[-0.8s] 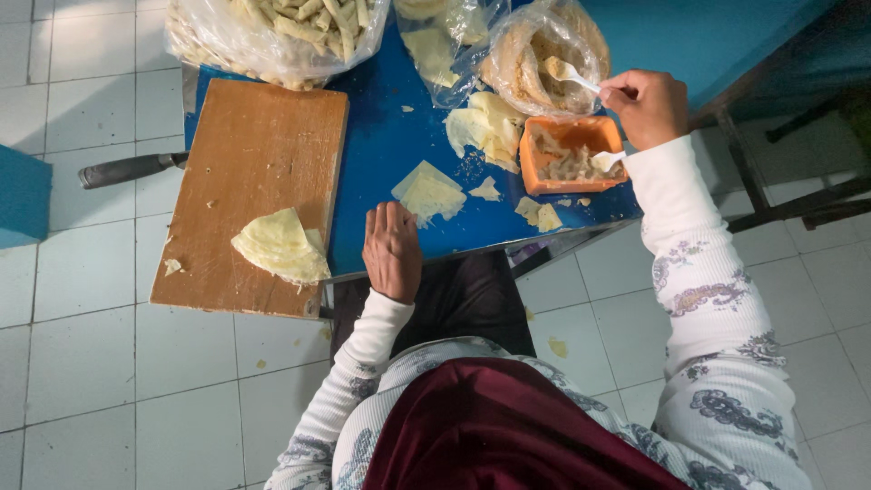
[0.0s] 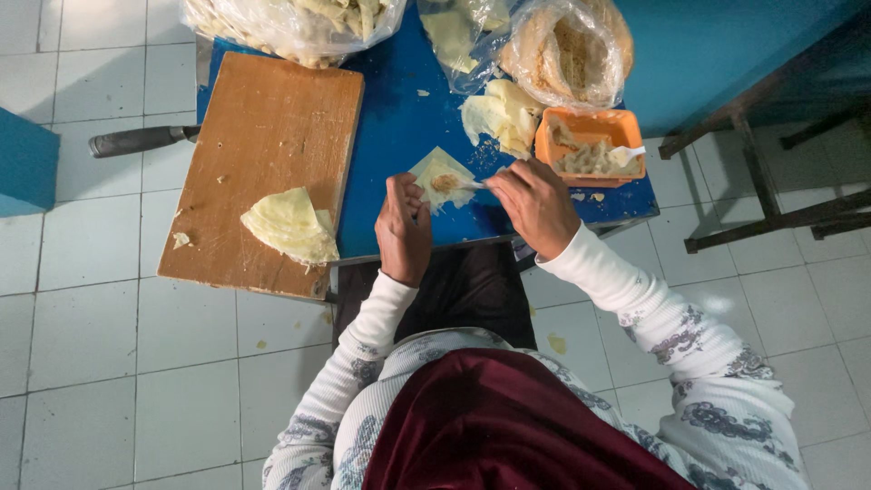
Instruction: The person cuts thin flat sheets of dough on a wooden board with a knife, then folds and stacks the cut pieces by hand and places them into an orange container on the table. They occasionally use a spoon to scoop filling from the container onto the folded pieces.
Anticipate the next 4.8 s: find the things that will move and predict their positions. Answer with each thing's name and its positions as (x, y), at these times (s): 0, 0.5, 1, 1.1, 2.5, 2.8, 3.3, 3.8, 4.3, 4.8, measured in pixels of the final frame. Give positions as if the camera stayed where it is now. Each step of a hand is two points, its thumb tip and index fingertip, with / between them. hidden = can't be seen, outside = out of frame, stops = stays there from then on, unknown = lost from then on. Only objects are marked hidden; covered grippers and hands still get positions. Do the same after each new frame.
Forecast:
white plastic filling spoon: (464, 184) (530, 149) (584, 78) stops
left hand: (425, 205)/(412, 178) (430, 195)/(418, 168) (444, 211)/(423, 174) (444, 213)/(427, 178) (435, 174)/(431, 177) (429, 184)/(433, 179) (431, 184)/(432, 180) (438, 187)/(431, 178) (438, 191)/(431, 169) (433, 183)/(432, 170)
right hand: (493, 191)/(493, 185) (563, 161)/(560, 150) (511, 161)/(498, 151) (485, 188)/(478, 176) (450, 177)/(448, 169) (450, 190)/(445, 177) (444, 184)/(446, 174) (444, 180)/(444, 171) (447, 178)/(446, 168) (441, 179)/(448, 163)

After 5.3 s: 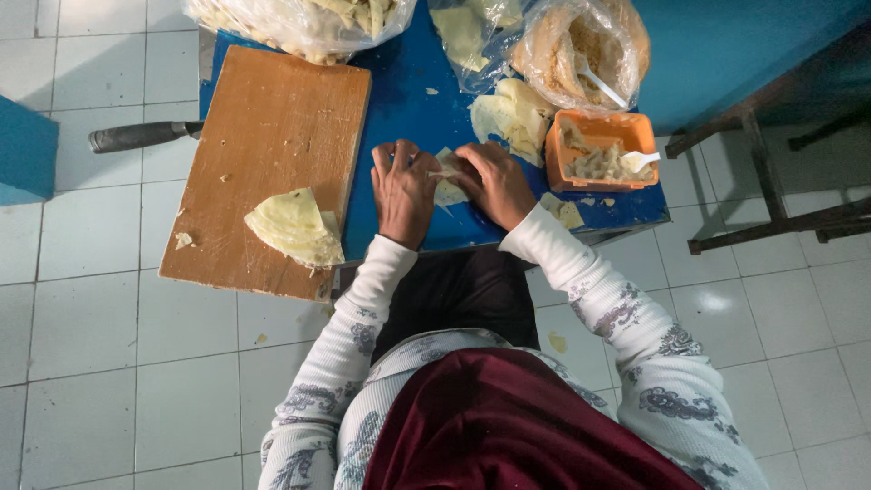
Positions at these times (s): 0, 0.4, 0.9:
left hand: (437, 180)/(436, 168) (436, 162)/(435, 162) (430, 198)/(414, 182)
right hand: (451, 177)/(458, 159) (463, 165)/(455, 153) (457, 164)/(444, 148)

